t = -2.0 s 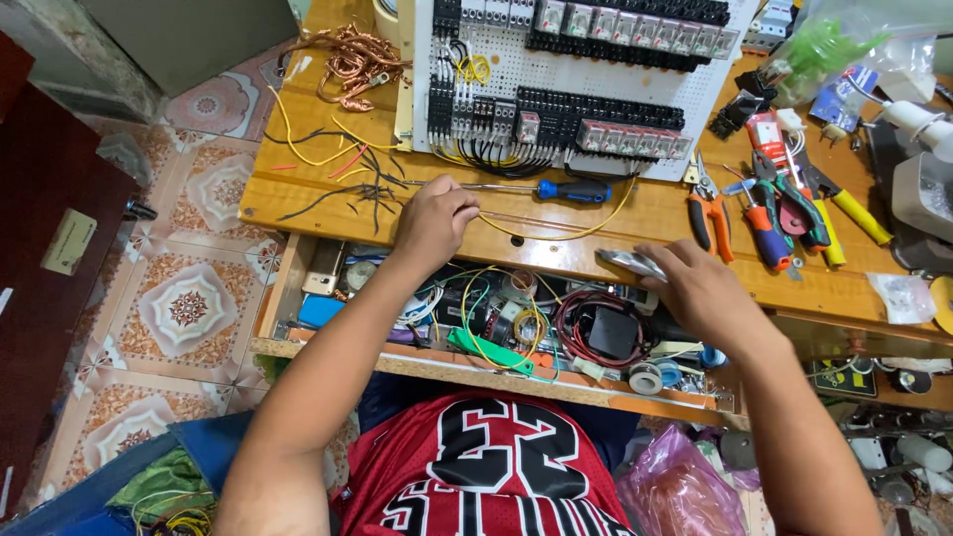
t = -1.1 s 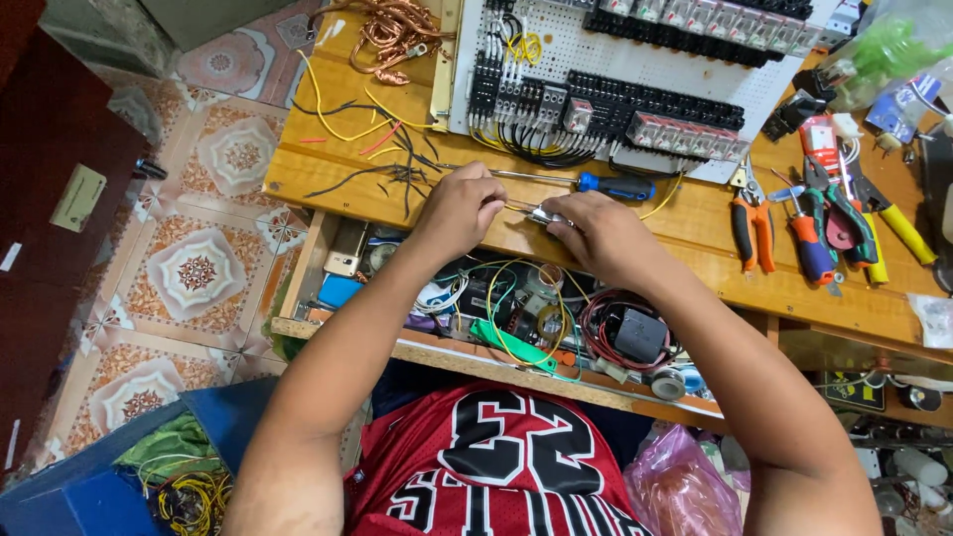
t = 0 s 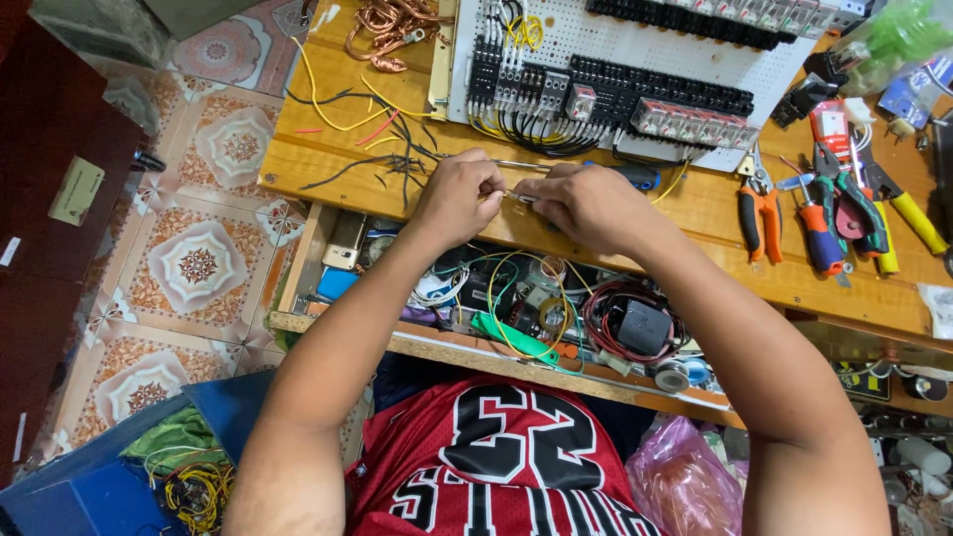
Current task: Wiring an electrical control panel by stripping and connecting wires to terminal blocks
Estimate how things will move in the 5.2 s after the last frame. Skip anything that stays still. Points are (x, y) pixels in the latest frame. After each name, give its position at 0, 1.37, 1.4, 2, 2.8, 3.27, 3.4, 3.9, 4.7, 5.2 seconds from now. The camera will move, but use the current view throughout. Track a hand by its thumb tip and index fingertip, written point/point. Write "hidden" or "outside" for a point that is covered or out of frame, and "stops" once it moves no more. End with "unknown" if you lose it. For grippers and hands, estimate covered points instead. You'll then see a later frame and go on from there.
yellow wire with copper core: (508, 194) (511, 193) (511, 192) (513, 195) (521, 195) (519, 198) (518, 198) (522, 199) stops
right hand: (537, 208)/(527, 199) (539, 214)/(525, 200) (539, 213)/(525, 201) (549, 215)/(530, 205) (540, 221)/(536, 212) (544, 220)/(538, 212) (545, 220)/(535, 212) (549, 220)/(539, 213) (557, 225)/(549, 216) (564, 224)/(546, 212)

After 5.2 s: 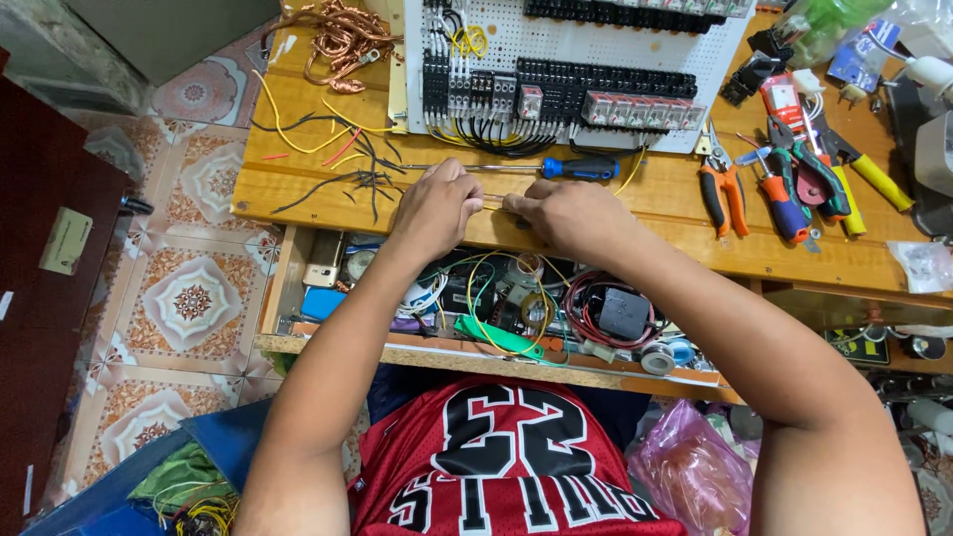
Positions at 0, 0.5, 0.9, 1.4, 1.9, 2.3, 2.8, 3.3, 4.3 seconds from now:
yellow wire with copper core: (493, 207) (496, 205) (503, 207) (505, 205) (506, 206) (508, 208) (512, 209) (516, 211) (539, 196)
left hand: (477, 204)/(471, 205) (477, 204)/(472, 204) (495, 202)/(486, 202) (497, 196)/(486, 200) (498, 194)/(486, 201) (497, 195)/(485, 200) (496, 200)/(484, 200) (495, 200)/(486, 200) (496, 179)/(498, 180)
right hand: (533, 221)/(516, 211) (535, 217)/(516, 206) (531, 215)/(521, 207) (539, 217)/(523, 206) (541, 219)/(524, 207) (548, 218)/(531, 208) (556, 221)/(534, 208) (565, 224)/(545, 214) (660, 208)/(665, 184)

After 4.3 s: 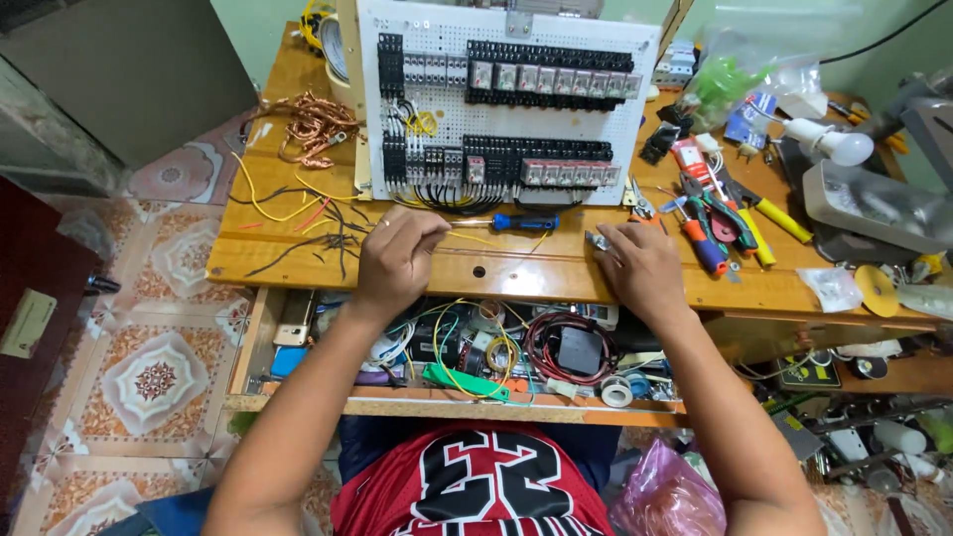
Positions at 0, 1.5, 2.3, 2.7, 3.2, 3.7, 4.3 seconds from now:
silver utility knife: (602, 244) (639, 274) stops
yellow wire with copper core: (484, 243) (505, 263) (489, 256) (487, 285) (477, 305) (466, 294) (519, 304)
left hand: (446, 231)/(448, 231) (482, 263)/(478, 271) (478, 239)/(476, 246) (475, 239)/(475, 241) (453, 220)/(453, 239) (443, 218)/(444, 230) (523, 248)/(518, 237)
right hand: (598, 251)/(598, 230) (501, 267)/(498, 266) (484, 277)/(493, 293) (492, 322)/(503, 342) (551, 460)/(544, 477) (480, 309)/(482, 266) (531, 231)/(531, 234)

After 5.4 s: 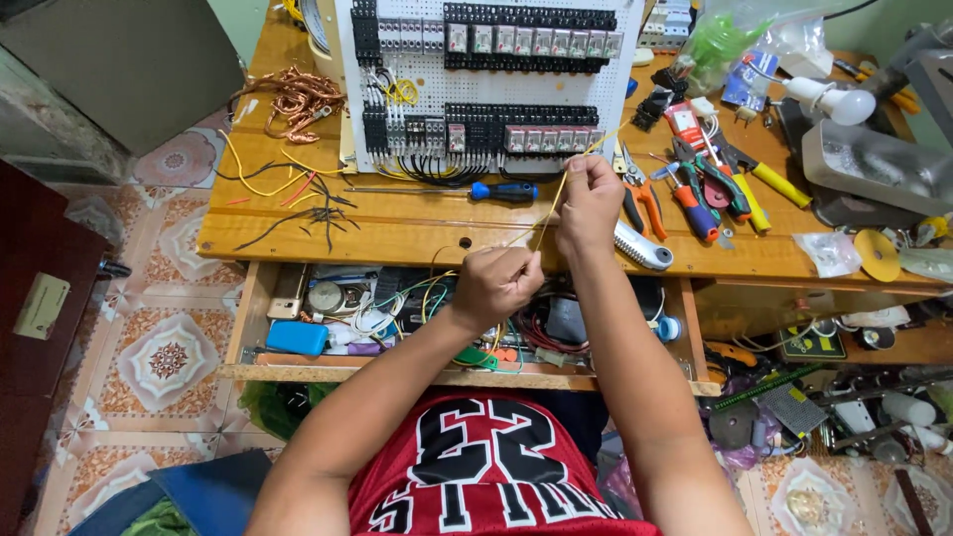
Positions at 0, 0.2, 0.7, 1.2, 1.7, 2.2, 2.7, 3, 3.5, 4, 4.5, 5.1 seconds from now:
silver utility knife: (640, 247) (640, 247) (640, 247) (640, 247) (640, 247) (640, 247) (640, 247) (640, 247) (640, 247) (602, 221) (478, 219) (466, 225)
yellow wire with copper core: (521, 238) (507, 318) (443, 270) (356, 264) (416, 219) (479, 217) (487, 228) (486, 230) (482, 234) (480, 228) (460, 225) (452, 230)
yellow insulation strip: (573, 167) (659, 121) (438, 131) (260, 178) (270, 184) stops
left hand: (537, 255)/(525, 280) (561, 357)/(541, 370) (431, 265)/(429, 264) (328, 251)/(340, 250) (371, 226)/(386, 222) (466, 219)/(471, 204) (454, 230)/(454, 226) (451, 227)/(453, 222) (449, 229)/(449, 224) (445, 219)/(444, 217) (446, 227)/(444, 225) (441, 235)/(441, 233)
right hand: (577, 156)/(572, 169) (684, 102)/(674, 115) (435, 162)/(434, 154) (269, 155)/(269, 169) (460, 231)/(448, 237) (491, 222)/(492, 234) (519, 230)/(524, 230) (516, 238)/(520, 230) (529, 227)/(539, 213) (604, 240)/(608, 204) (486, 231)/(468, 198) (473, 234)/(458, 222)

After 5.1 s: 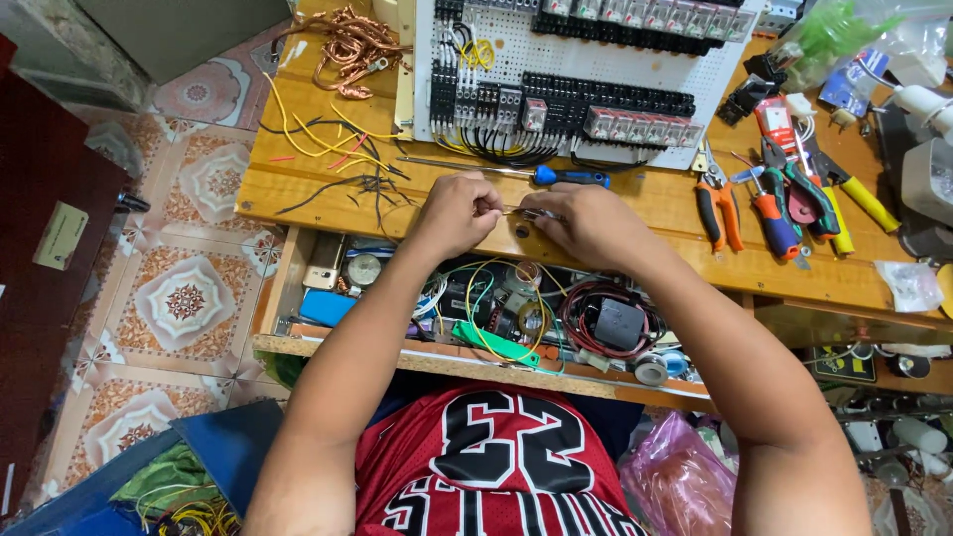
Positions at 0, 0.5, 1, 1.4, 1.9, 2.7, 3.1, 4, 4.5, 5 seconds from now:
silver utility knife: (536, 214) (524, 211) (519, 212) (515, 211) hidden hidden hidden hidden hidden hidden
left hand: (495, 215)/(496, 213) (497, 217)/(496, 216) (495, 215)/(495, 215) (494, 196)/(486, 207) (493, 179)/(488, 198) (493, 177)/(490, 187) (492, 172)/(489, 182) stops

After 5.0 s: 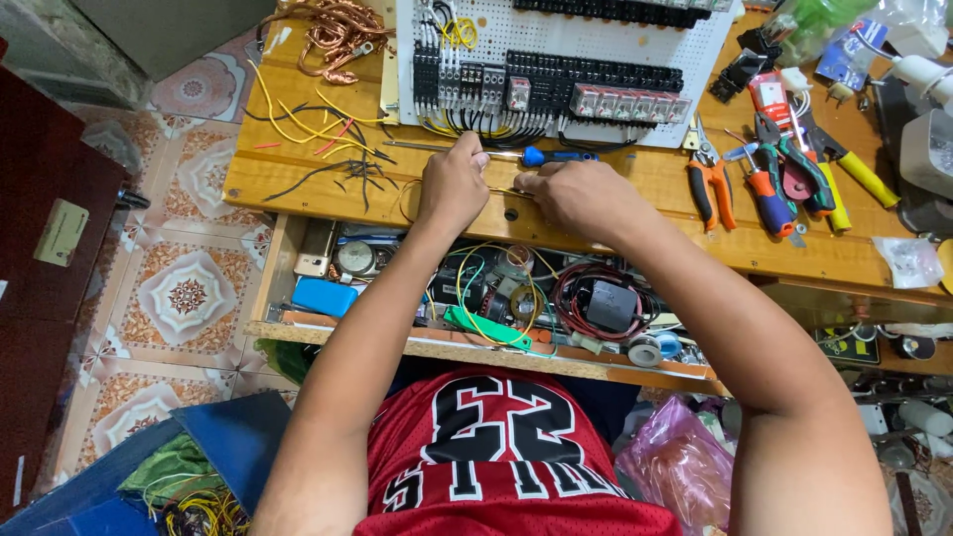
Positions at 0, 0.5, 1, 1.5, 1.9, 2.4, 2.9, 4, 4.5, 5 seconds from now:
silver utility knife: hidden hidden hidden (621, 189) (651, 234) stops
yellow wire with copper core: (502, 191) (504, 190) (508, 194) (513, 188) (523, 193) (518, 202) (494, 189) (483, 222) (511, 256) (550, 227)
left hand: (478, 156)/(477, 167) (477, 160)/(477, 170) (487, 173)/(482, 183) (466, 137)/(470, 150) (486, 156)/(489, 167) (504, 161)/(501, 177) (494, 155)/(492, 168) (484, 152)/(480, 170) (496, 156)/(494, 170) (546, 209)/(537, 192)
right hand: (540, 198)/(525, 189) (547, 206)/(530, 193) (550, 215)/(535, 198) (622, 188)/(616, 172) (523, 211)/(517, 212) (511, 208)/(518, 218) (522, 229)/(528, 240) (500, 244)/(506, 255) (532, 280)/(539, 303) (586, 234)/(584, 259)

